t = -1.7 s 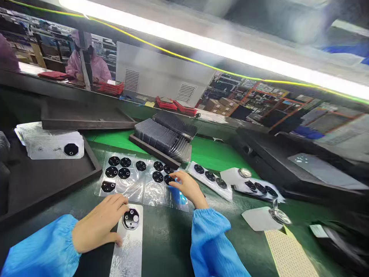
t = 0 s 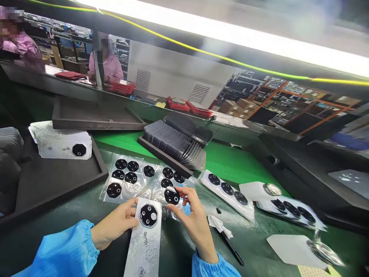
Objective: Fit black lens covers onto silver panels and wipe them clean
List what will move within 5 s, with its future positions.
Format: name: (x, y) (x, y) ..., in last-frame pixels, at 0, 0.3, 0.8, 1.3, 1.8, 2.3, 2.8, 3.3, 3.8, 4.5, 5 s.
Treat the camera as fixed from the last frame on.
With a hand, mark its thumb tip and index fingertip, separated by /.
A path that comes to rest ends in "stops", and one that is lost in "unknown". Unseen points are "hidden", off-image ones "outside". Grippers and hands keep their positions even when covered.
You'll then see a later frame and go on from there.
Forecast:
black lens cover: (172, 195) (173, 198) (171, 200) (170, 200) (168, 200) (166, 201) (166, 201) (165, 202) (162, 203) (155, 210) (148, 215)
left hand: (142, 225)/(150, 207) (143, 221)/(150, 205) (143, 219)/(150, 204) (143, 219)/(151, 203) (142, 220)/(149, 205) (141, 219)/(149, 203) (141, 217)/(149, 203) (141, 217)/(147, 204) (141, 217)/(148, 202) (140, 219)/(147, 208) (142, 220)/(150, 207)
right hand: (170, 201)/(174, 189) (170, 203)/(174, 191) (169, 205)/(172, 193) (168, 205)/(171, 193) (167, 205)/(170, 194) (165, 206)/(168, 194) (164, 206)/(168, 195) (164, 207)/(166, 194) (161, 208)/(164, 195) (157, 217)/(156, 201) (150, 224)/(148, 207)

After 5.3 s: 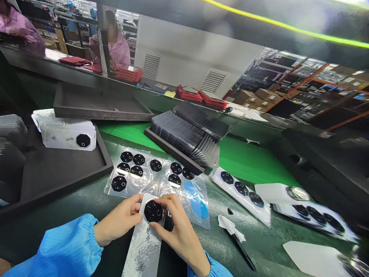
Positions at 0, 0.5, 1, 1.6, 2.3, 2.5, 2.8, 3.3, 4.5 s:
silver phone back panel: (145, 238) (145, 238) (143, 238) (137, 240) (133, 240) (133, 239) (133, 239) (134, 234) (138, 238)
black lens cover: (153, 212) (154, 211) (153, 211) (151, 214) (149, 214) (149, 213) (149, 214) (148, 210) (145, 213)
left hand: (147, 218)/(155, 204) (147, 218)/(156, 203) (145, 215)/(152, 195) (148, 206)/(149, 196) (144, 203)/(144, 197) (150, 212)/(149, 201) (148, 211)/(149, 204) (147, 198)/(154, 195) (150, 224)/(147, 194)
right hand: (156, 221)/(154, 204) (156, 222)/(154, 204) (153, 221)/(154, 204) (147, 225)/(154, 209) (145, 222)/(153, 209) (146, 219)/(153, 208) (146, 219)/(152, 208) (162, 205)/(161, 194) (157, 205)/(154, 202)

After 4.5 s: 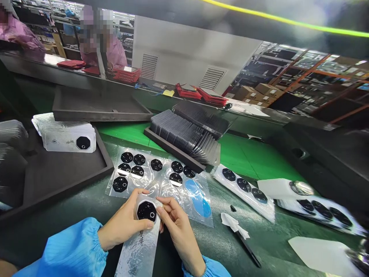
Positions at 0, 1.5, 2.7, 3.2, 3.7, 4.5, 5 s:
silver phone back panel: (140, 239) (137, 250) (131, 247) (137, 230) (60, 144) (58, 140) (56, 140)
black lens cover: (146, 213) (144, 226) (147, 218) (152, 208) (81, 148) (81, 143) (79, 144)
left hand: (152, 224)/(149, 194) (151, 207)/(144, 213) (149, 213)/(147, 208) (149, 221)/(145, 208) (78, 150)/(80, 153) (81, 144)/(87, 131) (160, 225)/(176, 232)
right hand: (158, 205)/(155, 202) (157, 206)/(151, 211) (155, 207)/(155, 217) (154, 213)/(153, 205) (154, 212)/(147, 208) (151, 211)/(145, 213) (218, 164)/(213, 162)

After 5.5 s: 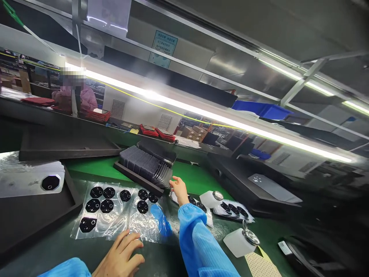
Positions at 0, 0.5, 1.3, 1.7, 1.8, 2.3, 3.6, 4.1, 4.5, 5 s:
left hand: (128, 261)/(142, 264) (129, 262)/(142, 264) (127, 260)/(142, 260) (128, 260)/(142, 260) (127, 259)/(142, 259) (127, 258)/(142, 259) (129, 268)/(137, 258) (119, 275)/(127, 268) (92, 259)/(87, 276) (66, 271)/(67, 243)
right hand: (169, 177)/(169, 178) (165, 174)/(165, 174) (168, 176)/(168, 178) (168, 181)/(169, 181) (168, 183)/(169, 182) (170, 185)/(168, 182) outside/(127, 248) outside/(133, 275) outside outside/(175, 272)

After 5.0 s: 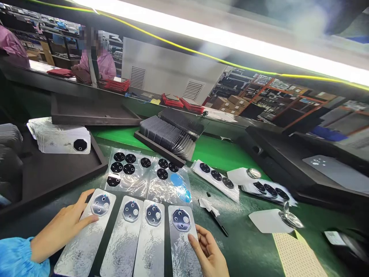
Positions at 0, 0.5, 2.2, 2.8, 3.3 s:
silver phone back panel: (185, 242) (177, 244) stops
silver phone back panel: (86, 235) (99, 220) stops
small white wiping cloth: (208, 206) (208, 206) (190, 225) (179, 244) (175, 241)
black pen-like tool: (219, 223) (219, 223) (200, 235) (194, 260) (190, 263)
left hand: (98, 209)/(97, 191) (105, 242)/(117, 220) unknown
right hand: (190, 233)/(189, 226) (184, 243)/(184, 227) (200, 232)/(191, 221) (181, 250)/(173, 233) (178, 252)/(175, 228)

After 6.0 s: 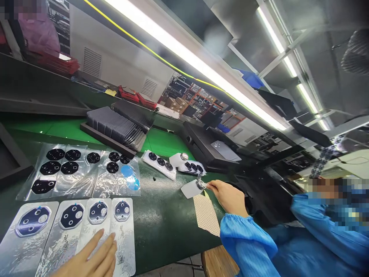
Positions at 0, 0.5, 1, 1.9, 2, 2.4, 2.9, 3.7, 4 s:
small white wiping cloth: (204, 186) (205, 188) (129, 219) (126, 218) (126, 216) (126, 218) (123, 213) stops
right hand: (209, 185)/(208, 187) (209, 186)/(210, 189) (136, 215)/(133, 221) (131, 219)/(131, 223) (131, 219)/(131, 223) (132, 219)/(131, 223) (129, 213)/(128, 217) stops

